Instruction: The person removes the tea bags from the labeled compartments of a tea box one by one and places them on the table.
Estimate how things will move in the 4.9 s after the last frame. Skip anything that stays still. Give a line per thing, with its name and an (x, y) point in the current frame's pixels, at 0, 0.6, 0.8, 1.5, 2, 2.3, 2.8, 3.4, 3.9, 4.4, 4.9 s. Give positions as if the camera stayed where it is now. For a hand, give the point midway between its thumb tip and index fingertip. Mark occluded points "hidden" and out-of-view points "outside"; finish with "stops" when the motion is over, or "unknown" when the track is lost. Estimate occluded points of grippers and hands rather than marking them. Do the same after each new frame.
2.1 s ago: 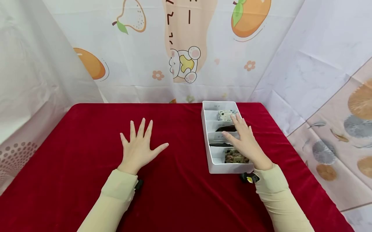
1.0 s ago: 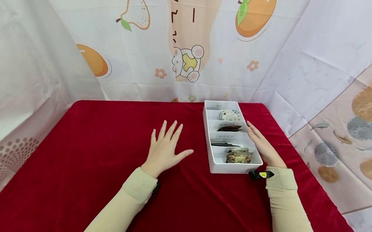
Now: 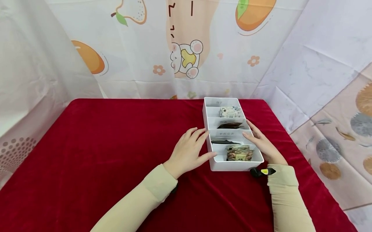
dark tea bag with pale green label: (239, 155) (239, 155) (239, 155) (239, 155) (240, 155) (241, 155) (240, 154) (232, 138) (221, 133) (214, 131) (205, 137)
left hand: (211, 143) (225, 141) (230, 146) (233, 156) (232, 158) (232, 158) (233, 151) (220, 137) (208, 131) (200, 128) (192, 133)

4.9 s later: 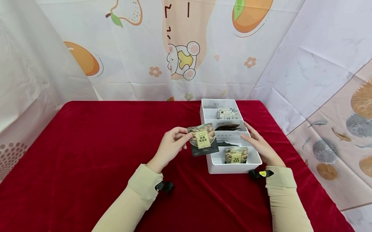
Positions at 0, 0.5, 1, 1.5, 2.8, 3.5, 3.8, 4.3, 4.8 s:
dark tea bag with pale green label: (203, 140) (196, 143) (190, 148) (189, 153) (186, 161) (186, 160) (186, 160) (186, 161) (189, 163)
left hand: (190, 135) (183, 139) (178, 143) (177, 148) (175, 156) (174, 155) stops

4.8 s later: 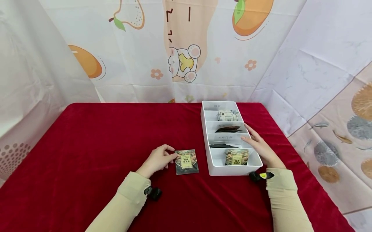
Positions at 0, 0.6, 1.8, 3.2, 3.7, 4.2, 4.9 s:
left hand: (174, 155) (176, 150) (214, 141) (233, 157) (233, 158) (233, 160) (232, 153)

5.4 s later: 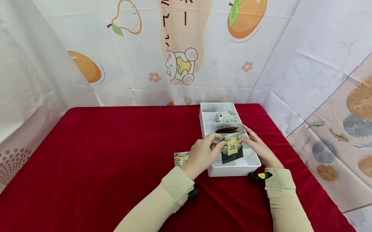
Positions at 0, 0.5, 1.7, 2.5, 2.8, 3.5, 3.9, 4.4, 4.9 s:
dark tea bag with pale green label: (232, 147) (225, 142) (195, 147) (179, 148) (174, 149) (166, 152) (163, 158) (160, 162) (160, 163)
left hand: (223, 141) (215, 137) (184, 138) (170, 139) (165, 140) (158, 142) (156, 149) (152, 155) (152, 156)

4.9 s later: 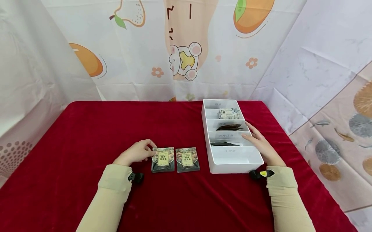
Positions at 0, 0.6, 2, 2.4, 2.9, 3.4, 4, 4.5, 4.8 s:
left hand: (153, 152) (153, 153) (168, 134) (183, 132) (212, 139) (221, 144) (219, 150) stops

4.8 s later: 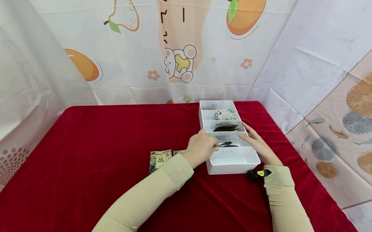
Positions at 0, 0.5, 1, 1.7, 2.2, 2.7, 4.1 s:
dark tea bag with orange label: (225, 144) (218, 137) (213, 134) (201, 141) (191, 134) (185, 137) (182, 139)
left hand: (217, 150) (212, 137) (206, 126) (195, 131) (184, 127) (179, 129) (175, 133)

